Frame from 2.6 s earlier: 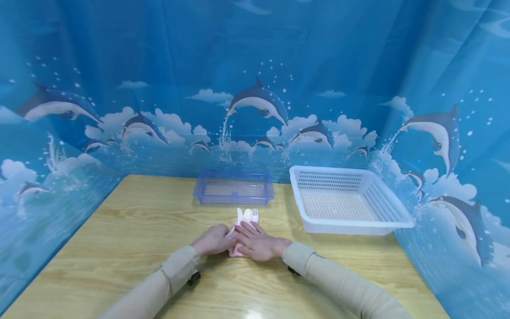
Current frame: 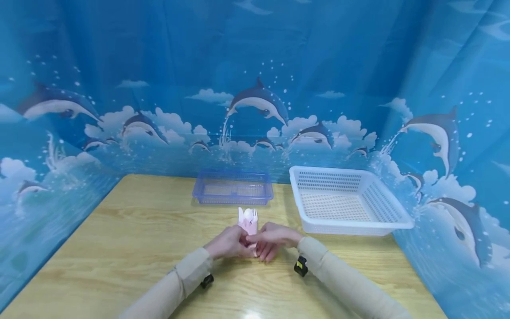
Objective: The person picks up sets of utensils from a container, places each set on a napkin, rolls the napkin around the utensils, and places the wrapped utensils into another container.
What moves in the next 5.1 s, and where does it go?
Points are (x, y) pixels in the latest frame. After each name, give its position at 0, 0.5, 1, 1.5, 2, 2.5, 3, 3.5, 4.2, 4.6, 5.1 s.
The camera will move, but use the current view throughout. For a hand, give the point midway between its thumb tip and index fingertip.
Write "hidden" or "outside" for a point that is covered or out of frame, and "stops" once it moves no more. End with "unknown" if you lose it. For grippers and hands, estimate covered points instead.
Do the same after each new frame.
pink napkin bundle with white plastic cutlery: (249, 230) (248, 233) (249, 229) (245, 228) (242, 215) (241, 207) (239, 210) (239, 211) stops
left hand: (252, 254) (241, 242) (246, 240) (245, 246) (245, 229) (247, 221) stops
right hand: (250, 247) (253, 255) (256, 250) (252, 254) (247, 242) (248, 231) (249, 231) (247, 232) (250, 238) stops

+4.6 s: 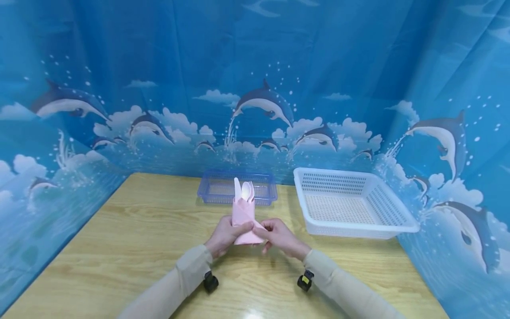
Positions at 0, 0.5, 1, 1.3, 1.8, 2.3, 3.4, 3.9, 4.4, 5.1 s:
left hand: (251, 224) (251, 224) (253, 227) (250, 223) (251, 217) (253, 216) (253, 224) (252, 224) (251, 227) (250, 214)
right hand: (251, 235) (253, 237) (252, 235) (254, 231) (255, 225) stops

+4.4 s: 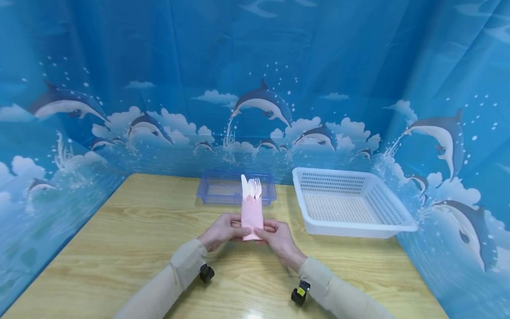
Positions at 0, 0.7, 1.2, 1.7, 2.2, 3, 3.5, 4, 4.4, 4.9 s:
left hand: (250, 228) (249, 214) (253, 206) (254, 206) (256, 211) (261, 217) (260, 210) (258, 203) stops

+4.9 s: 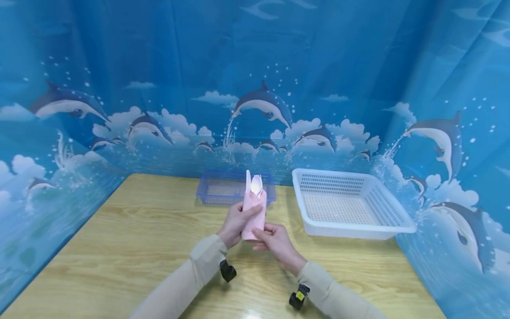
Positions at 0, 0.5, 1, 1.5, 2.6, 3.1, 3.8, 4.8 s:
pink napkin bundle with white plastic cutlery: (254, 207) (254, 208) (255, 208) (263, 199) (303, 177) (318, 181) (316, 191) (314, 205)
left hand: (260, 205) (258, 203) (258, 204) (260, 205) (254, 210) (247, 214) (233, 220) (229, 224)
right hand: (251, 229) (251, 230) (254, 230) (262, 221) (300, 197) (318, 197) (321, 204) (318, 217)

